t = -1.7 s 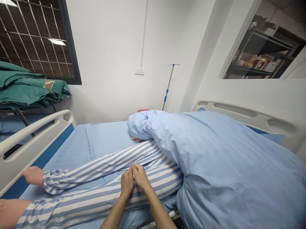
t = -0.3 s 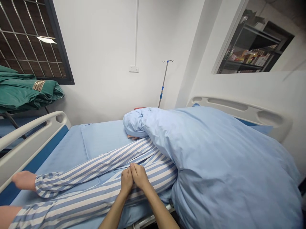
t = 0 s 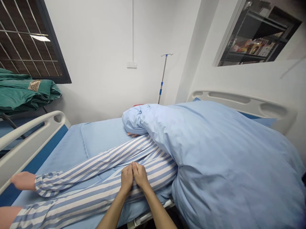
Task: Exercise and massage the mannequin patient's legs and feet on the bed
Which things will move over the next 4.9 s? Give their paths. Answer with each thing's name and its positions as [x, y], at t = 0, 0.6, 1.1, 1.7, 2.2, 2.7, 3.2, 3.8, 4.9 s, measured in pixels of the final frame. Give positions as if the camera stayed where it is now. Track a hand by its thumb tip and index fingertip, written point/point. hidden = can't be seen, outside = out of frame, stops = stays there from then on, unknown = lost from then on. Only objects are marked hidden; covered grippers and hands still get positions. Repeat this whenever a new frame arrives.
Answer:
left hand: [131, 163]/[134, 171] [137, 160]/[139, 169] [136, 160]/[140, 167] [141, 151]/[143, 162] [141, 157]/[146, 165] unknown
right hand: [133, 163]/[132, 171] [140, 159]/[137, 166] [138, 159]/[137, 167] [146, 157]/[141, 163] [143, 155]/[143, 164] [146, 155]/[144, 163] [149, 154]/[147, 162] [150, 155]/[150, 163] [154, 150]/[155, 158]

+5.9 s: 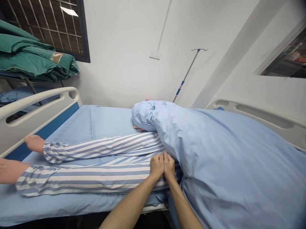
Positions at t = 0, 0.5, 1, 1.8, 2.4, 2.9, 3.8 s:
left hand: [161, 155]/[165, 162] [129, 159]/[126, 168] [59, 164]/[61, 166] [58, 165]/[62, 166] unknown
right hand: [165, 153]/[161, 159] [161, 154]/[159, 161] [159, 154]/[158, 158] [51, 163]/[52, 171] [55, 161]/[52, 171] [49, 156]/[47, 166] [56, 156]/[50, 165]

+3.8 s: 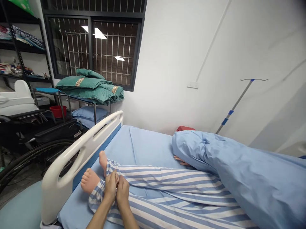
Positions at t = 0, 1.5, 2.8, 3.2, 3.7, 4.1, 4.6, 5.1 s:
right hand: [122, 176]/[115, 183] [132, 177]/[126, 184] [138, 179]/[133, 188] [138, 181]/[133, 189] [144, 182]/[137, 190] [145, 182]/[139, 189] [146, 185]/[141, 193] [155, 184]/[148, 191]

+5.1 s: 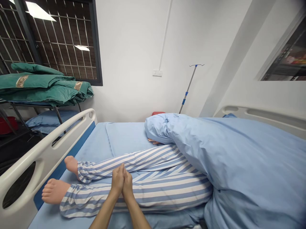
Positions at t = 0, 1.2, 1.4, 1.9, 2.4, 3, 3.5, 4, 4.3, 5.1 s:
left hand: [122, 165]/[121, 177] [127, 165]/[127, 177] [125, 169]/[127, 180] [125, 171]/[130, 178] [132, 164]/[131, 176] [132, 168]/[134, 177] [135, 169]/[135, 179] unknown
right hand: [125, 169]/[120, 178] [131, 170]/[126, 177] [130, 170]/[127, 178] [127, 169]/[126, 179] [135, 169]/[132, 177] [135, 169]/[133, 177] [135, 171]/[133, 179] [140, 169]/[135, 176] [139, 168]/[136, 176] [147, 170]/[140, 177]

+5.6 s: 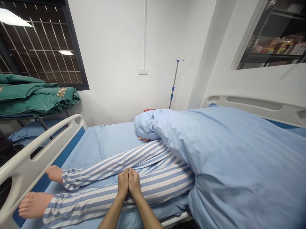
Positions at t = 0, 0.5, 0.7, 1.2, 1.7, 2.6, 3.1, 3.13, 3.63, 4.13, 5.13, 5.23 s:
left hand: [128, 169]/[130, 177] [130, 170]/[133, 178] [132, 167]/[134, 176] [133, 168]/[135, 177] [135, 169]/[136, 177] [139, 168]/[142, 178] [142, 169]/[145, 178] [142, 169]/[145, 178] [145, 167]/[147, 177] [142, 168]/[147, 176] [147, 166]/[150, 176] [147, 166]/[151, 175]
right hand: [130, 168]/[127, 176] [131, 170]/[128, 178] [134, 168]/[130, 176] [136, 167]/[134, 176] [135, 167]/[133, 176] [142, 165]/[141, 174] [144, 170]/[142, 178] [144, 170]/[142, 177] [147, 168]/[145, 176] [143, 167]/[143, 175] [149, 163]/[148, 173] [148, 163]/[147, 172]

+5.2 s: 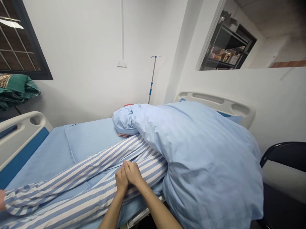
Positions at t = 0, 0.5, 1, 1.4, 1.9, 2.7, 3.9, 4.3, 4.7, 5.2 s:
left hand: [124, 164]/[128, 172] [126, 163]/[129, 172] [129, 165]/[132, 173] [127, 165]/[133, 173] [130, 160]/[134, 168] [131, 161]/[135, 169] [136, 157]/[138, 166] [136, 157]/[138, 166] [143, 152]/[142, 160] [141, 156]/[143, 165]
right hand: [125, 161]/[124, 171] [128, 161]/[127, 170] [131, 159]/[131, 168] [128, 159]/[130, 168] [131, 160]/[130, 168] [132, 158]/[134, 167] [137, 156]/[136, 164] [138, 158]/[136, 165] [145, 154]/[141, 161] [143, 154]/[143, 162]

